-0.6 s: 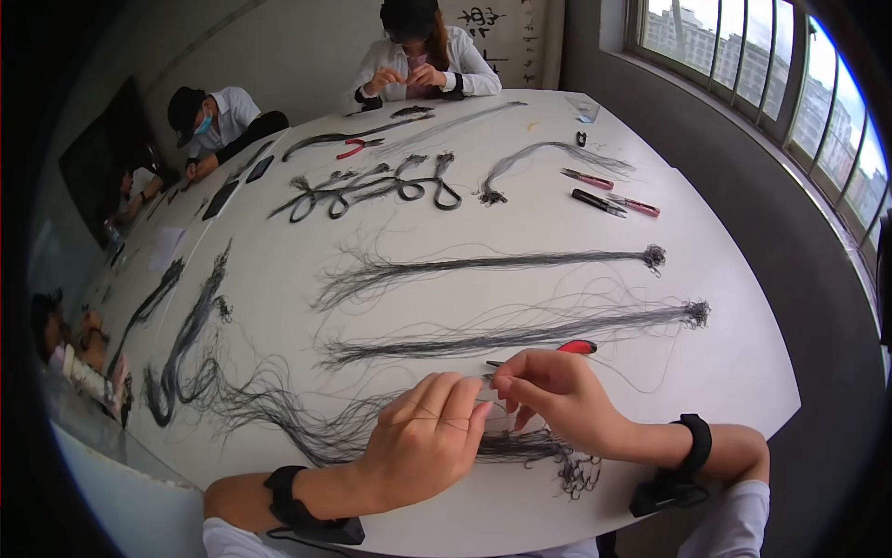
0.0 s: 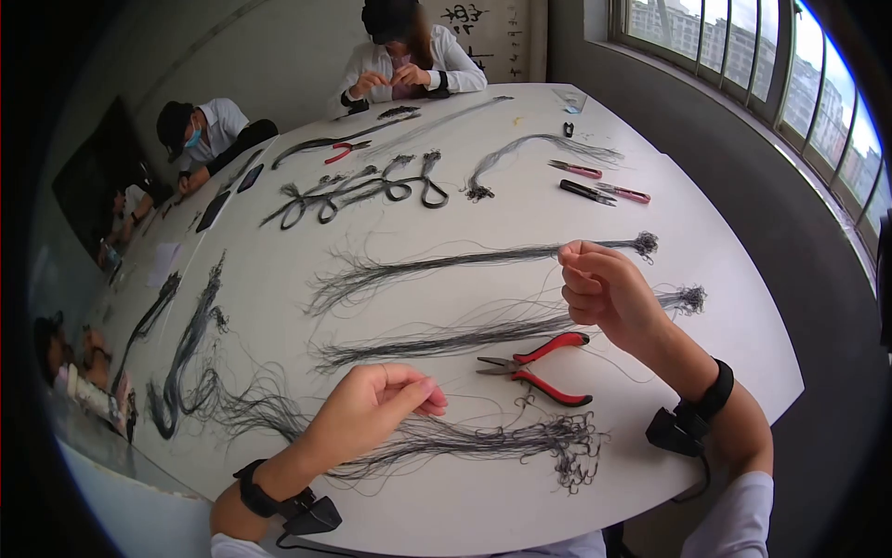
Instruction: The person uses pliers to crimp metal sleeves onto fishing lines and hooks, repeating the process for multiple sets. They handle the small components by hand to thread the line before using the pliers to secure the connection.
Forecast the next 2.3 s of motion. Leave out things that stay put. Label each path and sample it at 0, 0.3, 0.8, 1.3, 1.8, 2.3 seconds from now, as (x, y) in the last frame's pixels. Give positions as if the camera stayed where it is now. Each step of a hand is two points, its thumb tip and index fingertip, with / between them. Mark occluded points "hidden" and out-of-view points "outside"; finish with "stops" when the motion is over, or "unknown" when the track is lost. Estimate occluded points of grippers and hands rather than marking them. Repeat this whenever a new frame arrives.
single thin black fishing line: (499, 328) (461, 331) (467, 400) stops
left hand: (430, 388)/(442, 400) (389, 354)/(387, 345) (457, 411)/(458, 399) (460, 411)/(460, 403) (454, 411)/(455, 404) (456, 413)/(454, 407)
right hand: (574, 256)/(571, 260) (534, 308)/(532, 317) (482, 402)/(481, 401) (489, 406)/(484, 406) (496, 404)/(485, 401) (497, 401)/(485, 394)

